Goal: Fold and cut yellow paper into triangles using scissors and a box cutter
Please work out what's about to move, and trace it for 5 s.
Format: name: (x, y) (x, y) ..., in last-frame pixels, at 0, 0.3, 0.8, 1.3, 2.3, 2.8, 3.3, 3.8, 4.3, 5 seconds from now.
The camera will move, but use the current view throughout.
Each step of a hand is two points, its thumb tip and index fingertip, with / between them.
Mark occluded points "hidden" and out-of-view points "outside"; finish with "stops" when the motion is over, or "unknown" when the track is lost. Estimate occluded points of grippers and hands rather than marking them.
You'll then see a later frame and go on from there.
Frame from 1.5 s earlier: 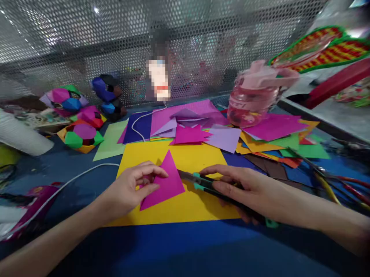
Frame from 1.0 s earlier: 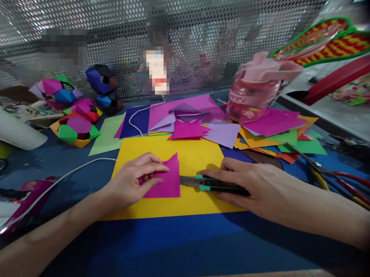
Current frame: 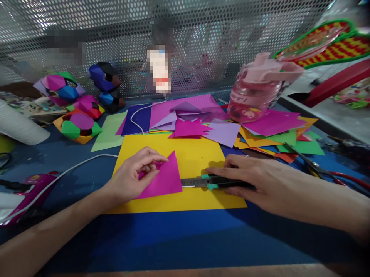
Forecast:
black and green box cutter: (223, 182) (222, 190) (221, 192) (214, 205) (213, 213) (214, 215) (213, 199) (202, 190) (201, 203) (188, 206)
magenta folded paper triangle: (166, 179) (167, 183) (169, 187) (168, 188) (169, 190) (170, 189) (166, 182) (151, 194) stops
left hand: (159, 168)/(169, 162) (160, 170)/(171, 167) (158, 180)/(186, 177) (165, 186)/(186, 175) (166, 185)/(184, 174) (167, 185)/(184, 173) (166, 180)/(178, 165) (160, 180)/(176, 165) stops
right hand: (229, 184)/(207, 171) (232, 189)/(207, 180) (231, 192)/(207, 182) (220, 214)/(195, 198) (231, 222)/(200, 201) (232, 231)/(201, 203) (220, 213)/(201, 189) (211, 196)/(187, 181) (206, 215)/(187, 193) (193, 217)/(174, 195)

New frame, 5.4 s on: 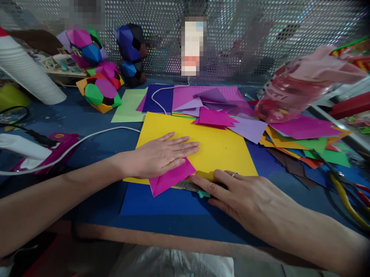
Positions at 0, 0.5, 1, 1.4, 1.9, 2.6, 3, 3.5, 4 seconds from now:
black and green box cutter: (203, 192) (199, 200) (195, 205) (189, 215) (244, 164) (255, 172) stops
magenta folded paper triangle: (173, 175) (174, 177) (176, 177) (175, 176) (176, 172) (171, 174) (187, 155) (212, 107) (209, 108)
magenta rectangular paper piece: hidden hidden hidden hidden (152, 174) (147, 178) (161, 178) (172, 175) (166, 173)
left hand: (184, 161)/(200, 149) (184, 161)/(200, 150) (184, 161)/(200, 150) (185, 162)/(199, 150) (180, 137)/(188, 137) (177, 133)/(183, 136) (178, 129)/(180, 130) (187, 172)/(188, 142) (168, 185)/(184, 148)
right hand: (214, 203)/(192, 180) (210, 206)/(185, 186) (211, 207)/(181, 188) (198, 226)/(174, 201) (247, 170)/(235, 164) (189, 167)/(195, 173) (202, 137)/(207, 148) (237, 103)/(234, 100) (210, 132)/(203, 125)

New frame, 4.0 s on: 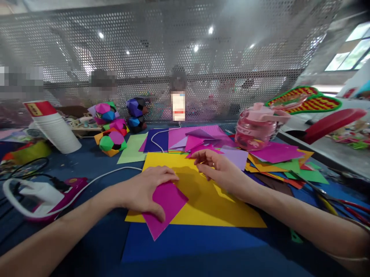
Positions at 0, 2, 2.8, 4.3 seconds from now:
magenta rectangular paper piece: (165, 207) hidden (356, 193) (356, 193)
left hand: (169, 220)/(180, 181) (175, 180)/(171, 183) (176, 183)/(170, 186) (175, 184)/(170, 187)

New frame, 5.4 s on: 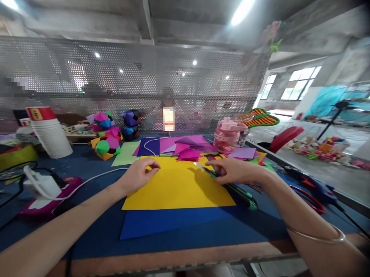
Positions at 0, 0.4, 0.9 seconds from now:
black and green box cutter: (228, 185) (234, 174) (234, 174)
left hand: (159, 168)/(160, 170) (148, 166)/(147, 160) (147, 156)/(147, 152)
right hand: (216, 179)/(204, 165) (219, 164)/(214, 152) (193, 221)/(178, 177)

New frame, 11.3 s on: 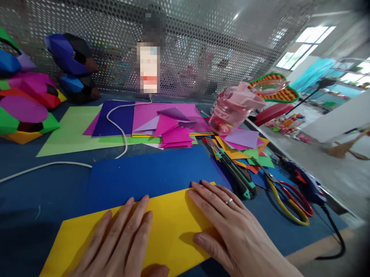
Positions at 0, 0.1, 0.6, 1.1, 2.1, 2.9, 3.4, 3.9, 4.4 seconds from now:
large yellow paper sheet: (162, 235) (162, 234) (163, 233) (160, 238) (162, 236) (154, 198) (155, 192) stops
right hand: (194, 231)/(188, 194) (195, 231)/(188, 194) (197, 228)/(188, 194) (194, 206)/(189, 184) (191, 201)/(194, 194) (202, 178)/(204, 181) (202, 177)/(203, 174) (205, 179)/(207, 176) (205, 178)/(208, 174)

